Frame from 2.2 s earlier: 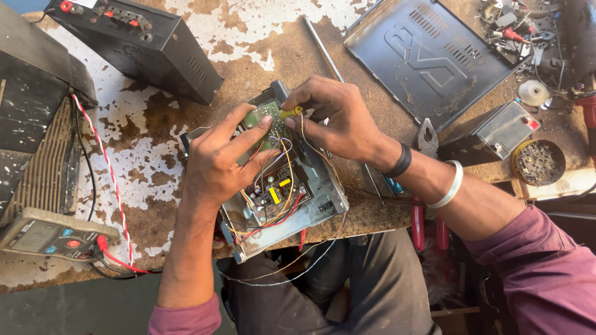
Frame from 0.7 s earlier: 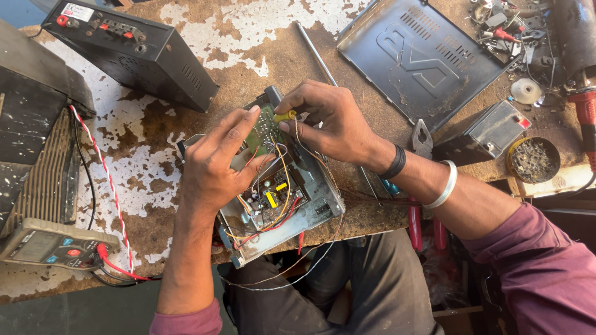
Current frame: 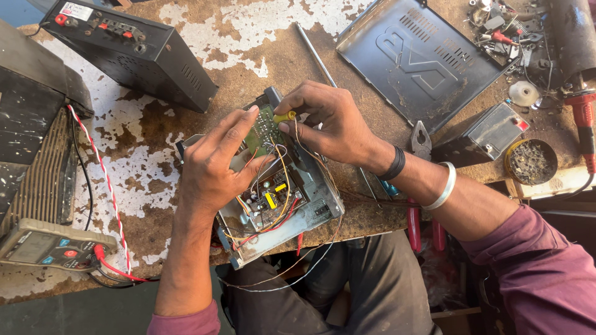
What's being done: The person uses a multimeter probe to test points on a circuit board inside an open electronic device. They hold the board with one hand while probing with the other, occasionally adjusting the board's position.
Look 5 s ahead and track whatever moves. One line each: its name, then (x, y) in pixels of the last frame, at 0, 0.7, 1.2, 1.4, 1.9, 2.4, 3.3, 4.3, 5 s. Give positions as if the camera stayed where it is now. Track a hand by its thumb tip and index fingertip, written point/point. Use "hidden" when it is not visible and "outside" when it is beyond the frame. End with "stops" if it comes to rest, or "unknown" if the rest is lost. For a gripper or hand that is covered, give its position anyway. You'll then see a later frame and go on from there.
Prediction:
left hand: (271, 159)/(253, 108) (273, 160)/(268, 126) (274, 161)/(267, 124) (274, 161)/(267, 124) (273, 160)/(268, 122) (273, 160)/(266, 117) (274, 161)/(268, 122) (273, 160)/(267, 120) (267, 158)/(264, 120)

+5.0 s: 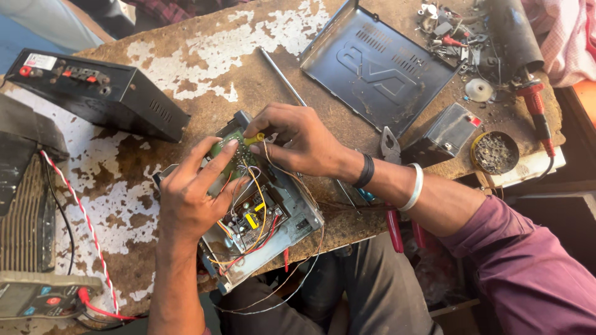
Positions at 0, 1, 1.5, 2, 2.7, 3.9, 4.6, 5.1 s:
yellow test probe with thin wire: (254, 139) (252, 143) (250, 145) (245, 137) (231, 158) (247, 140) (244, 135) (242, 132)
small green circuit board: (233, 155) (231, 161) (228, 164) (225, 157) (178, 187) (223, 166) (206, 163) (195, 161)
left hand: (244, 179)/(235, 144) (245, 186)/(231, 150) (239, 184)/(223, 150) (236, 175)/(217, 142) (190, 194)/(176, 156) (227, 187)/(234, 173) unknown
right hand: (254, 151)/(251, 137) (254, 154)/(249, 140) (252, 159)/(243, 141) (245, 153)/(239, 136) (236, 173)/(225, 153) (250, 155)/(243, 136) unknown

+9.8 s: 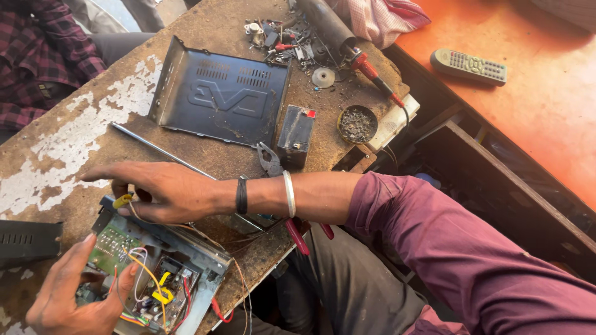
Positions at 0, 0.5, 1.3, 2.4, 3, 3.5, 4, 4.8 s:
small green circuit board: (113, 249) (114, 247) (104, 251) (72, 270) (80, 265) (81, 263) (81, 263) (62, 268)
left hand: (133, 265)/(90, 242) (136, 257)/(92, 238) (127, 262)/(47, 242) (101, 276)/(53, 250) (106, 283)/(50, 268) (106, 280)/outside (104, 281)/(4, 271) (104, 281)/(7, 275)
right hand: (128, 213)/(82, 172) (131, 208)/(86, 172) (119, 190)/(84, 165) (110, 219)/(80, 198) (116, 219)/(79, 203) (113, 202)/(80, 177) (111, 201)/(72, 175) (107, 200)/(70, 178)

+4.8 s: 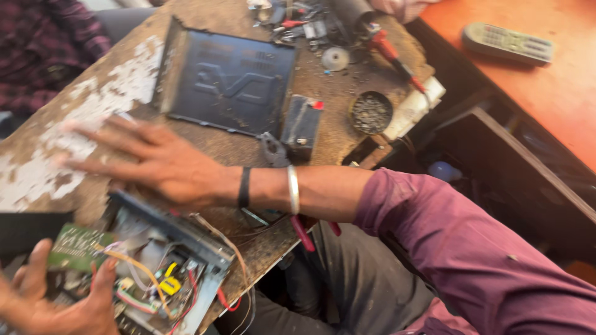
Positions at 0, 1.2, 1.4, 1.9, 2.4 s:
small green circuit board: (81, 248) (96, 236) (97, 240) (96, 237) (102, 236)
left hand: (121, 260)/(29, 256) (133, 248)/outside (131, 250)/outside (128, 249)/outside (136, 247)/outside
right hand: (114, 189)/(73, 168) (133, 169)/(78, 146) (123, 187)/(76, 166) (131, 177)/(81, 155) (136, 182)/(85, 151)

